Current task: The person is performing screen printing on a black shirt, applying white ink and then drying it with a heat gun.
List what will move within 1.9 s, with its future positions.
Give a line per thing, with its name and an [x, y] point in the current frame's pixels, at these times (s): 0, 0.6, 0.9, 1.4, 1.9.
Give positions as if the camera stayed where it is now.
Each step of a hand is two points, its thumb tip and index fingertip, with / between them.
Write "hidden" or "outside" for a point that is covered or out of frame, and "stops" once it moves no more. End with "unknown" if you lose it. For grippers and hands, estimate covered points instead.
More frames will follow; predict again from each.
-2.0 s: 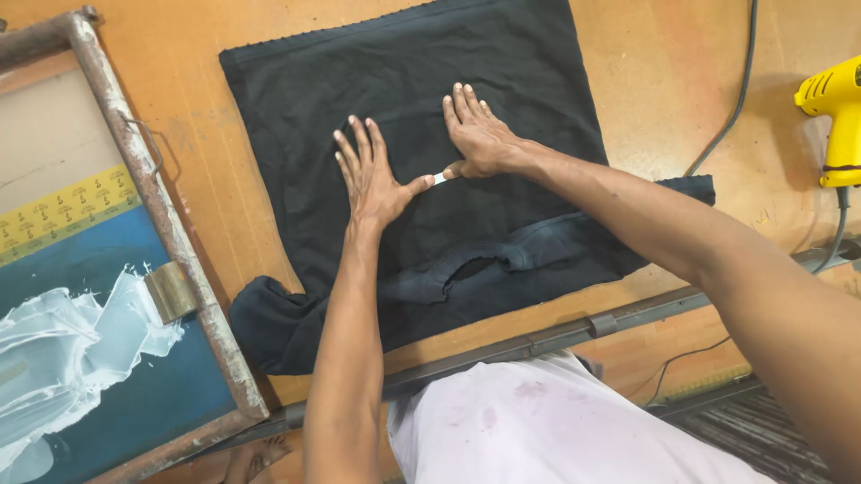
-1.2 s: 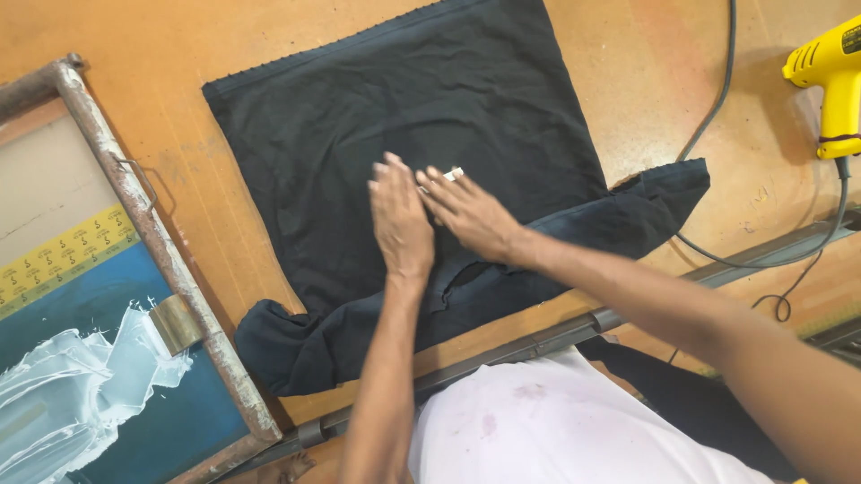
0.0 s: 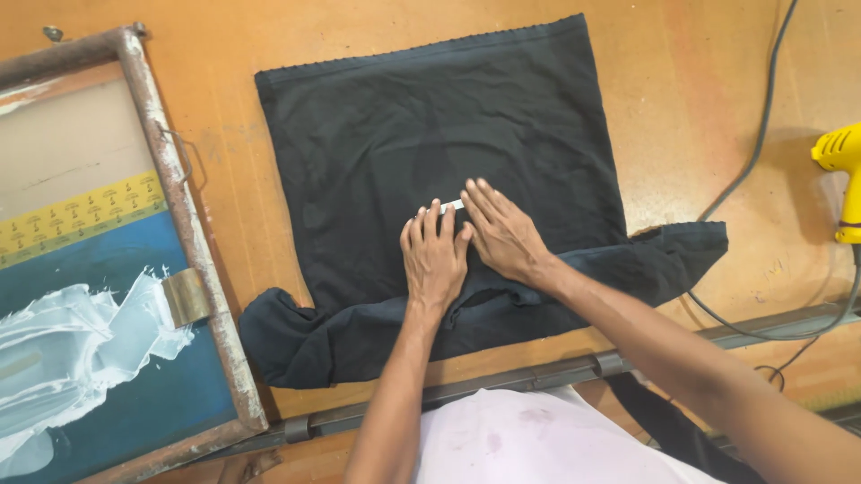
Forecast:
left hand: [468, 230]/[449, 199] [447, 189]/[402, 155] [442, 196]/[396, 158] [449, 214]/[389, 156] [432, 212]/[384, 155]
right hand: [469, 223]/[464, 189] [465, 181]/[491, 131] [464, 189]/[489, 130] [464, 205]/[491, 125] [477, 201]/[487, 126]

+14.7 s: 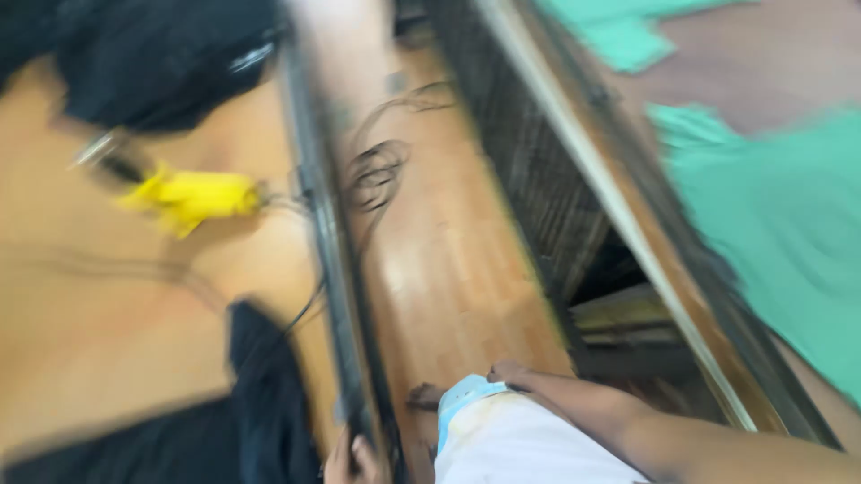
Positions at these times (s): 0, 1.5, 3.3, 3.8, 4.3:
right hand: [485, 380]/[489, 380] outside outside outside outside

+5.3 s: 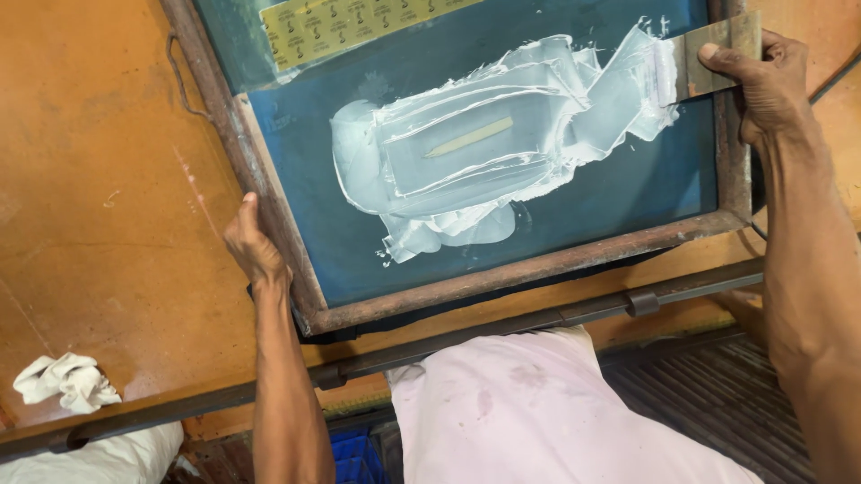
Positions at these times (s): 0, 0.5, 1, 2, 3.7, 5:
wooden screen printing frame with blue mesh: [457, 94] [461, 115] [464, 124] [464, 65] [468, 29] [468, 29]
left hand: [248, 198]/[261, 230] [268, 191]/[264, 183] [268, 190]/[258, 181] [272, 194]/[277, 200] unknown
right hand: [707, 59]/[709, 47] [708, 47]/[711, 34] [716, 54]/[717, 47] [712, 56]/[712, 48] [734, 71]/[732, 48] outside

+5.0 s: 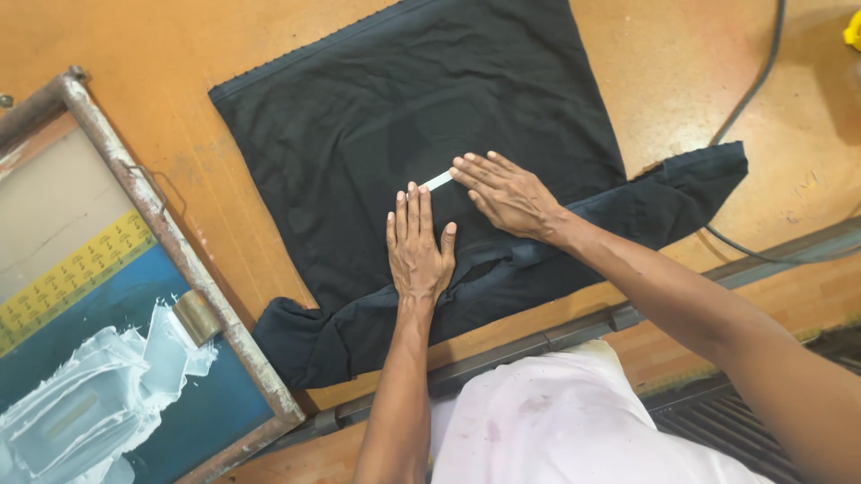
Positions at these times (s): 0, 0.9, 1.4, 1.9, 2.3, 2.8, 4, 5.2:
left hand: [453, 222]/[421, 187] [483, 203]/[451, 165] [483, 205]/[451, 168] [500, 201]/[463, 161] [499, 201]/[465, 160] [492, 202]/[458, 168] [421, 196]/[353, 142] outside
right hand: [472, 195]/[455, 168] [482, 199]/[462, 162] [483, 207]/[476, 149] [500, 202]/[469, 142] [491, 194]/[473, 129] [446, 143]/[448, 92] [454, 177]/[453, 92] [438, 184]/[419, 124]

